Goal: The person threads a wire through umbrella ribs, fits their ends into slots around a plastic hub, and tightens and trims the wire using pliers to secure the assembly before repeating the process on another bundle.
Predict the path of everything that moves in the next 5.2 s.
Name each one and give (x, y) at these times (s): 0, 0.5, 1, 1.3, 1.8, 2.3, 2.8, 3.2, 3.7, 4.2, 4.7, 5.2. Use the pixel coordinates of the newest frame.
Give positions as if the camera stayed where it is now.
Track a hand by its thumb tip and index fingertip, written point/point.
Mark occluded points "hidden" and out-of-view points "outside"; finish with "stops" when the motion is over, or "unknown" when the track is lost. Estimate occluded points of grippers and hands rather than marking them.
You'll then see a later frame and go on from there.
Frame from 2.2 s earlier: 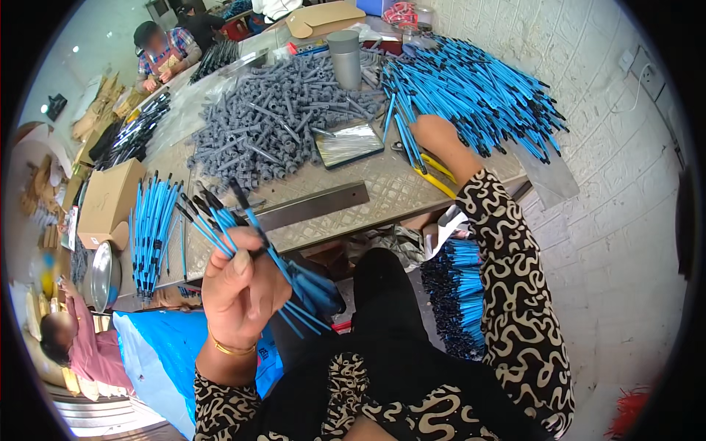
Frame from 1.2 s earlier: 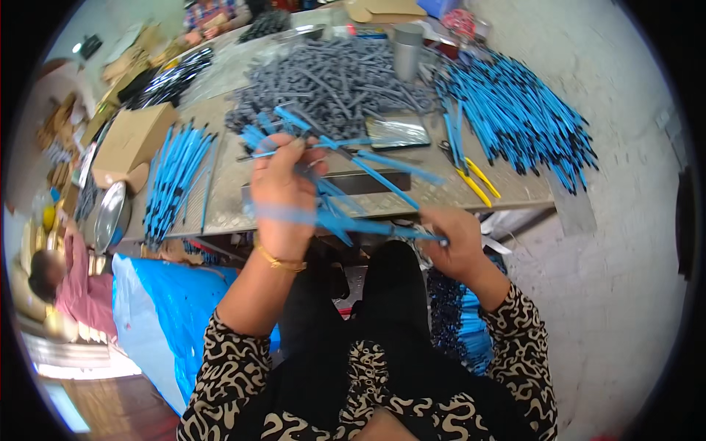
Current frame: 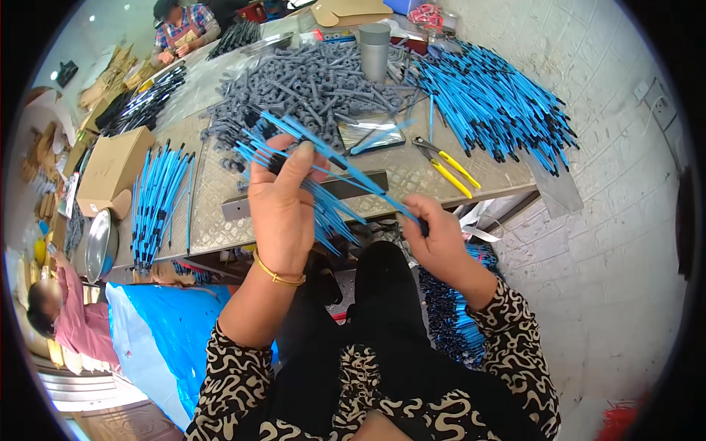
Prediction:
bundle of blue umbrella ribs: (296, 182) (320, 210) (311, 193) (280, 175) (269, 187) (282, 183) (296, 196) (284, 220) (265, 208) (246, 193) (264, 204) (240, 219)
blue folding umbrella rib: hidden (456, 105) (438, 77) (342, 121) (322, 185) (352, 171) (329, 189) hidden hidden hidden hidden hidden
blue folding umbrella rib: hidden hidden hidden hidden hidden hidden hidden (453, 106) (389, 81) (294, 170) (308, 195) hidden
left hand: (297, 151)/(292, 140) (296, 196)/(307, 184) (313, 191)/(330, 173) (282, 148)/(281, 136) (276, 151)/(269, 150) (287, 159)/(279, 148) (262, 174)/(265, 151) (279, 230)/(291, 211) (271, 193)/(270, 174) (249, 163)/(233, 160) (259, 187)/(250, 174) (241, 236)/(251, 218)
right hand: (406, 215)/(412, 199) (457, 113)/(465, 110) (464, 112)/(465, 109) (426, 181)/(424, 166) (395, 240)/(401, 233) (406, 230)/(405, 215) (419, 177)/(418, 161) (462, 126)/(465, 126) (429, 133)/(432, 138) (367, 219)/(369, 214) (357, 247)/(357, 236) (349, 285)/(344, 268)

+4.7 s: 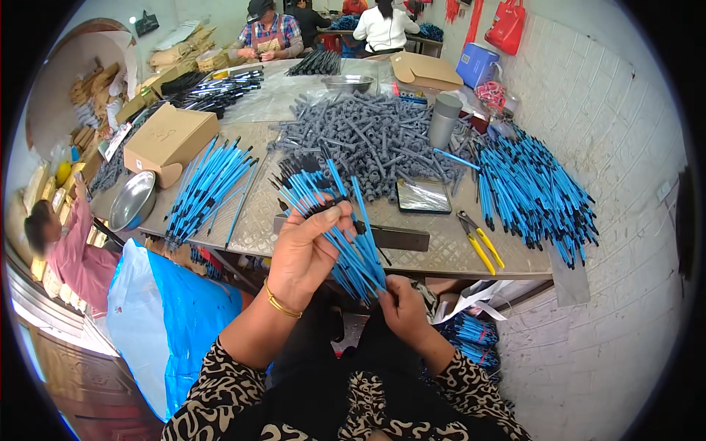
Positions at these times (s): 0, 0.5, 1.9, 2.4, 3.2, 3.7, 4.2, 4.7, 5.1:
bundle of blue umbrella ribs: (331, 226) (308, 231) (271, 317) (331, 257) (340, 244) (335, 253) stops
thin metal wire: hidden hidden hidden (420, 184) (388, 204) (354, 225) (352, 223) stops
left hand: (332, 210)/(327, 196) (303, 246)/(317, 234) (335, 347)/(348, 343) (341, 286)/(353, 275) (359, 261)/(368, 251) (349, 259)/(357, 246) (348, 262)/(355, 249) (350, 264)/(359, 254) (352, 265)/(360, 254)
right hand: (386, 290)/(390, 280) (371, 320)/(371, 305) (341, 300)/(300, 282) (426, 184)/(427, 186) (444, 182)/(443, 179) (374, 226)/(367, 218) (371, 230)/(365, 219) (367, 234)/(367, 227) (365, 233)/(356, 222)

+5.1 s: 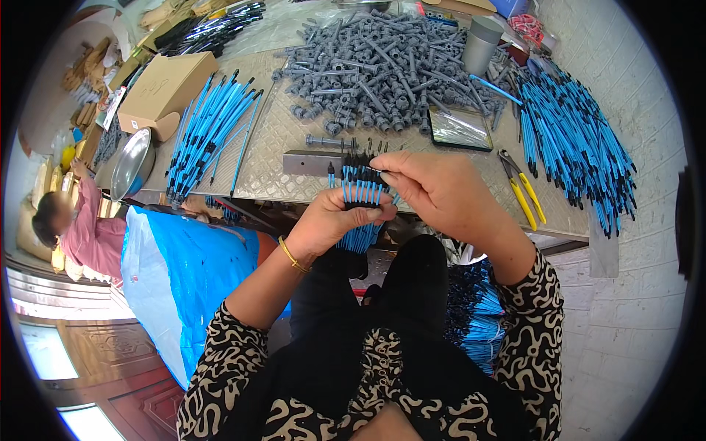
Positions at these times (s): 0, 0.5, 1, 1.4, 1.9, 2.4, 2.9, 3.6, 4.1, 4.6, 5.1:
thin metal wire: (373, 170) (375, 176) (372, 187) (367, 191) (367, 190) (361, 192) (350, 188) (347, 177) (343, 168) (346, 172) (344, 176)
thin metal wire: hidden hidden hidden hidden hidden hidden hidden (450, 115) (451, 115) (398, 169) (395, 172)
left hand: (378, 214)/(388, 201) (378, 217)/(388, 203) (380, 222)/(392, 207) (378, 224)/(392, 211) (371, 210)/(392, 209) (376, 218)/(393, 217) (382, 228)/(390, 223) (371, 215)/(381, 206) (367, 208)/(380, 201) (370, 212)/(382, 203) (369, 216)/(381, 205)
right hand: (395, 180)/(383, 164) (394, 184)/(381, 170) (396, 193)/(379, 180) (389, 197)/(375, 185) (387, 199)/(379, 186) (392, 207)/(374, 187) (382, 203)/(375, 187) (455, 125)/(458, 124) (462, 120)/(466, 118) (422, 181)/(411, 169) (420, 183)/(408, 171)

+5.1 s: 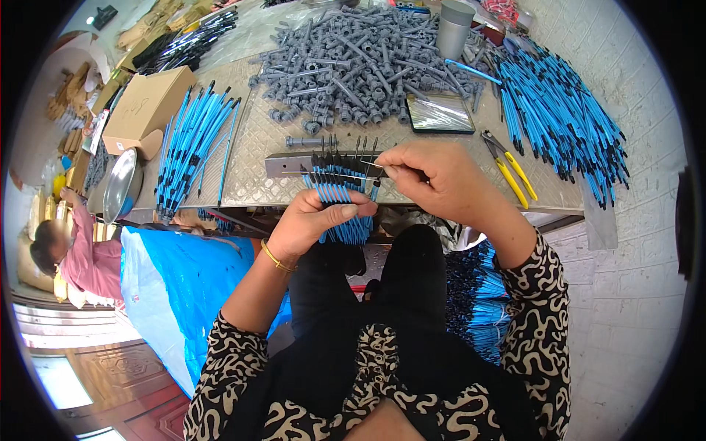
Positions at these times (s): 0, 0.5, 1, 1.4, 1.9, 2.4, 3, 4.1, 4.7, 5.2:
bundle of blue umbrella ribs: (340, 198) (341, 198) (342, 198) (344, 198) (348, 198) (348, 198) (349, 204) (351, 201) (369, 204) (363, 191)
thin metal wire: (324, 174) (326, 177) (327, 179) (332, 183) (337, 189) (339, 194) (347, 205) (351, 197) hidden hidden
thin metal wire: (373, 164) (372, 166) (373, 169) (373, 171) (367, 170) (360, 171) (358, 179) (349, 168) (357, 181) hidden

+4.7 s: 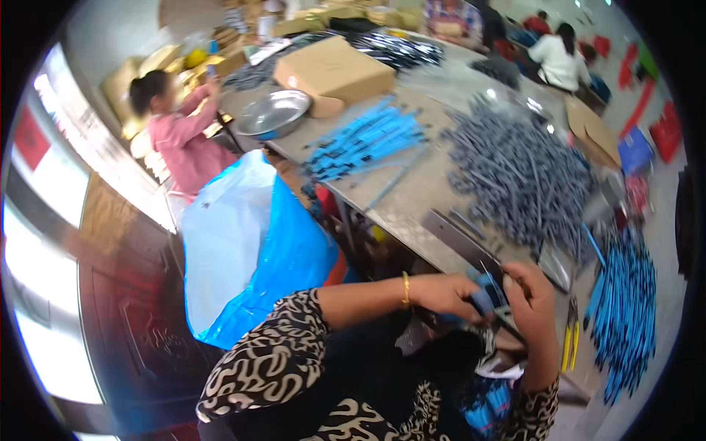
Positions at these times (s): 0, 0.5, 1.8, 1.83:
bundle of blue umbrella ribs: (481, 295) (483, 284) (485, 274) (485, 274)
left hand: (475, 323)/(489, 320) (476, 313)/(487, 308) (479, 303)/(491, 298) (479, 303)/(491, 298)
right hand: (509, 281)/(506, 269) (499, 265)/(497, 261) (564, 248)/(566, 245) (563, 252)/(566, 250)

